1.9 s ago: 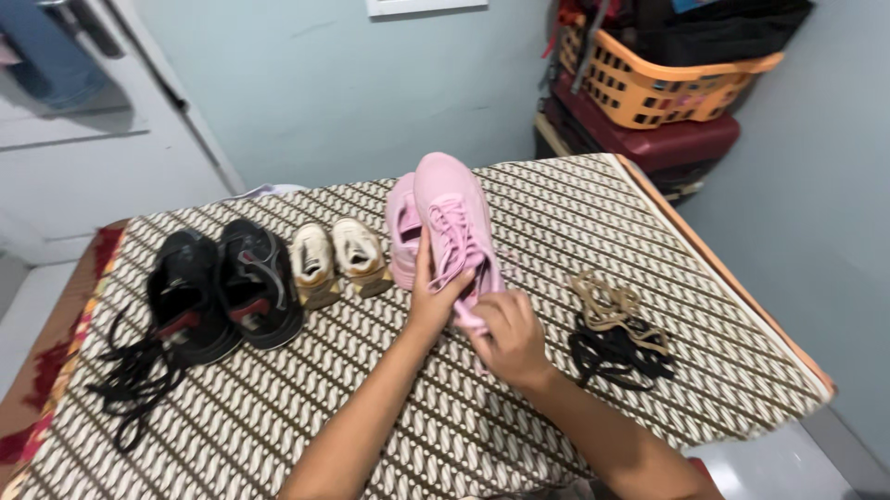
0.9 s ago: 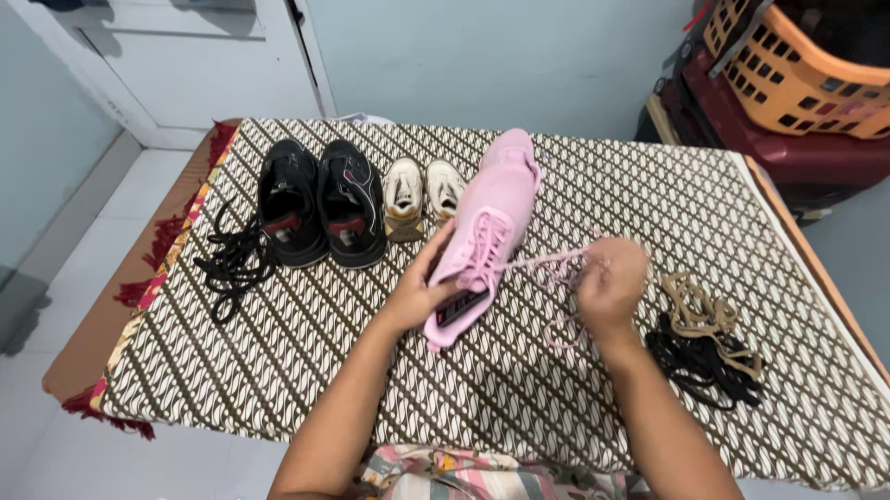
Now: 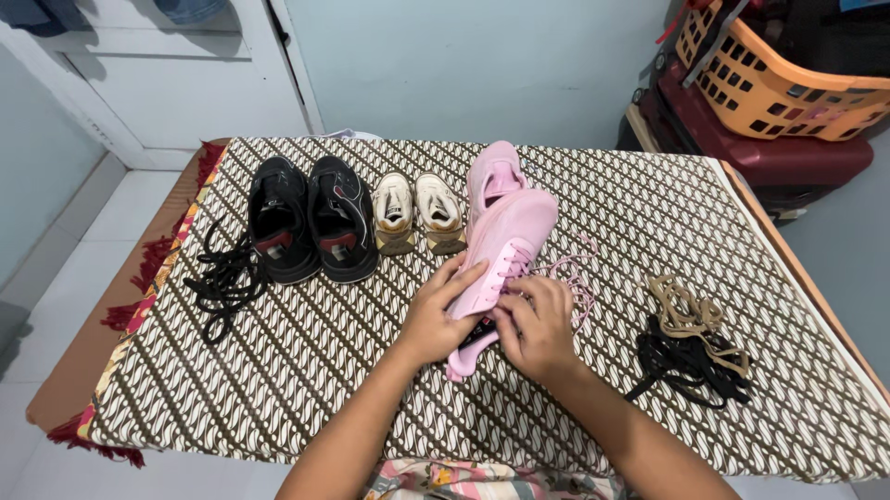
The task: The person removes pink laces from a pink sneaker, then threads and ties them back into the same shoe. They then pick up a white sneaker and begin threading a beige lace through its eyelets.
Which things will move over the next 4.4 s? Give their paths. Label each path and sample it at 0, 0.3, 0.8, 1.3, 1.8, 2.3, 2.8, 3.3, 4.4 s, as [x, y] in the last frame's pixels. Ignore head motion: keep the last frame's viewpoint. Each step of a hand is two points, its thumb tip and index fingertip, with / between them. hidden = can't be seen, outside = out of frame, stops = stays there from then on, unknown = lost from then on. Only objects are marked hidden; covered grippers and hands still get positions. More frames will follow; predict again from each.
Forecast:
pink sneaker: [501, 261] [510, 265] [491, 261] [500, 259] [483, 250] [474, 241] [477, 251] [488, 269] [477, 257]
pink shoelace: [516, 268] [521, 265] [514, 283] [508, 276] [483, 276] [476, 268] [478, 272] [494, 277] [485, 272]
left hand: [484, 313]/[487, 264] [466, 315]/[486, 265] [449, 300]/[464, 257] [458, 304]/[474, 259] [442, 296]/[451, 251] [450, 303]/[447, 251] [453, 308]/[450, 249] [455, 311]/[474, 270] [433, 296]/[448, 273]
right hand: [495, 310]/[501, 297] [502, 317]/[507, 313] [701, 327]/[651, 377] [519, 304]/[515, 286] [466, 434]/[438, 411] [480, 279]/[491, 263] [489, 270]/[498, 270] [514, 247]/[512, 255] [510, 292]/[512, 291]

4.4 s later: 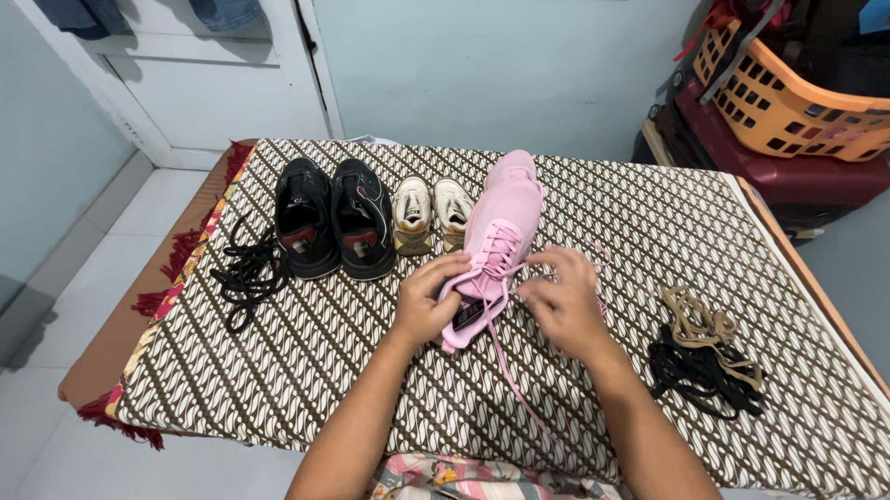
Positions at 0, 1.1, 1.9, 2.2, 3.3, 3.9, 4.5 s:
pink sneaker: [494, 254] [494, 252] [496, 254] [517, 257] [527, 266] [526, 265] [531, 271]
pink shoelace: [501, 269] [496, 272] [505, 273] [525, 265] [533, 284] [538, 278] [541, 283]
left hand: [451, 291]/[466, 269] [449, 288]/[466, 268] [455, 291]/[462, 276] [474, 304]/[483, 293] [484, 313]/[496, 307] [482, 311]/[497, 304] [488, 317]/[502, 309]
right hand: [525, 289]/[527, 288] [515, 288]/[511, 287] [588, 251]/[590, 246] [513, 294]/[514, 277] [524, 302]/[527, 281] [554, 271]/[566, 248] [575, 260]/[573, 260]

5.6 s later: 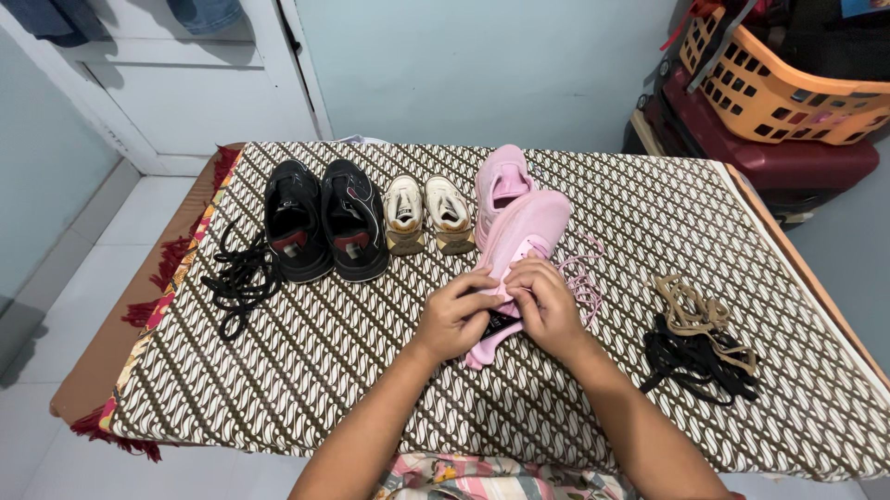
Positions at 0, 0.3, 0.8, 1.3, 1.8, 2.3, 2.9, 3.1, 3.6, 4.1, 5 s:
pink sneaker: [516, 261] [520, 263] [521, 266] [525, 271] [524, 274] [516, 272] [495, 250] [448, 226] [466, 234] [468, 235] [501, 257]
pink shoelace: [526, 261] [534, 259] [529, 263] [534, 269] [532, 287] [533, 281] [507, 266] [468, 249] [483, 269] [484, 271] [514, 290]
left hand: [483, 308]/[497, 299] [487, 311]/[501, 308] [490, 301]/[503, 298] [508, 301]/[517, 287] [500, 294]/[503, 287] [490, 299]/[486, 252] [464, 291]/[457, 246] [428, 278]/[417, 229] [453, 297]/[430, 243] [455, 297]/[431, 245] [475, 317]/[467, 258]
right hand: [512, 287]/[515, 287] [510, 297]/[517, 294] [514, 284]/[515, 284] [522, 281]/[523, 278] [540, 264]/[536, 267] [563, 266]/[547, 272] [515, 313]/[528, 316] [543, 328]/[552, 340] [521, 294]/[521, 274] [493, 326]/[501, 323] [521, 282]/[528, 284]

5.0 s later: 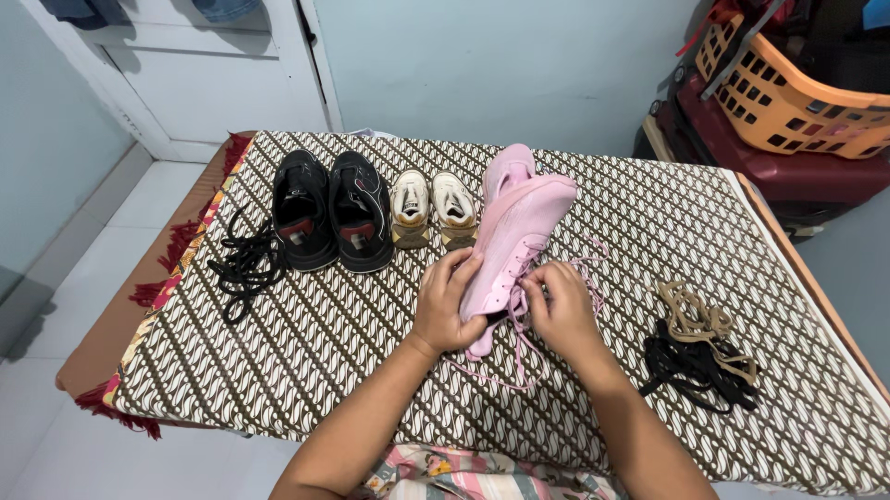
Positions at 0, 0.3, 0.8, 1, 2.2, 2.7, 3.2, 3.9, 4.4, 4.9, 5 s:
pink sneaker: [509, 256] [512, 254] [513, 259] [512, 259] [484, 237] [499, 247] [503, 255] [494, 247] [500, 244] [527, 263] [530, 266]
pink shoelace: [520, 289] [517, 290] [521, 292] [521, 289] [506, 267] [511, 280] [514, 282] [515, 275] [513, 274] [533, 296] [534, 299]
left hand: [480, 314]/[475, 255] [466, 301]/[475, 246] [463, 301]/[475, 247] [463, 302]/[475, 248] [440, 287]/[446, 232] [454, 297]/[461, 241] [455, 297]/[468, 245] [454, 296]/[456, 241] [464, 292]/[465, 242] [489, 316]/[493, 259] [490, 318]/[495, 261]
right hand: [528, 281]/[534, 283] [535, 288]/[532, 291] [543, 282]/[538, 286] [545, 279]/[538, 287] [592, 247]/[589, 249] [519, 290]/[522, 285] [529, 291]/[532, 290] [557, 300]/[550, 278] [529, 287]/[529, 275] [528, 294]/[530, 287] [529, 298]/[532, 291]

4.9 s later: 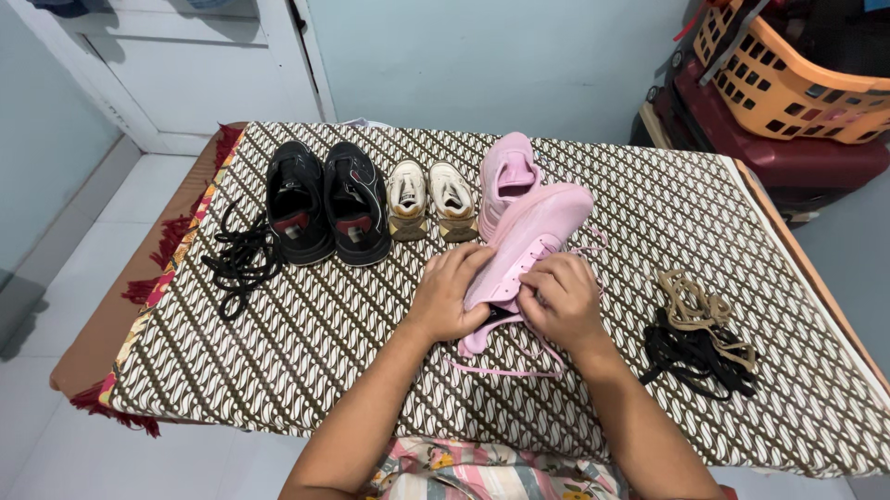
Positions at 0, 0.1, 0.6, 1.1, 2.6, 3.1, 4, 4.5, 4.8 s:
pink shoelace: [530, 286] [531, 289] [530, 292] [527, 289] [531, 299] [540, 285] [544, 281] [537, 284] [546, 278]
left hand: [486, 306]/[488, 249] [486, 308]/[491, 251] [489, 303]/[504, 290] [488, 302]/[503, 289] [490, 309]/[511, 292] stops
right hand: [524, 284]/[526, 277] [525, 288]/[528, 281] [525, 287]/[531, 281] [516, 288]/[527, 278] [525, 282]/[527, 277] [556, 265]/[561, 250] [539, 273]/[552, 251] [549, 264]/[549, 261] [575, 260]/[571, 259]

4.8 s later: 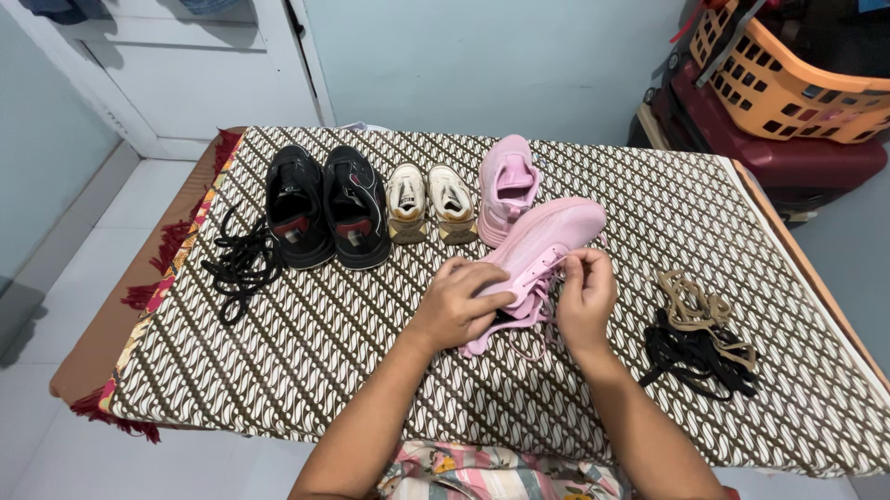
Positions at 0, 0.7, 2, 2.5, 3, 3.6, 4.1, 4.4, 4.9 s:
pink sneaker: [531, 260] [525, 269] [517, 255] [520, 252] [497, 334] [496, 339] [490, 333] [495, 322] [491, 288]
pink shoelace: [545, 278] [544, 294] [533, 264] [528, 272] [516, 333] [514, 338] [492, 344] [507, 325] [566, 274]
left hand: [493, 310]/[511, 297] [511, 316]/[524, 303] [506, 299]/[514, 290] [486, 292]/[501, 282] [476, 306]/[473, 292] [477, 304]/[476, 309] [492, 291]/[479, 302] [487, 280]/[476, 290] [532, 318]/[533, 288]
right hand: [574, 259]/[570, 258] [569, 255]/[563, 258] [526, 269]/[527, 268] [517, 269]/[520, 264] [501, 295]/[497, 291] [495, 300]/[489, 301] [508, 298]/[500, 302] [540, 267]/[531, 268] [674, 191]/[665, 201]

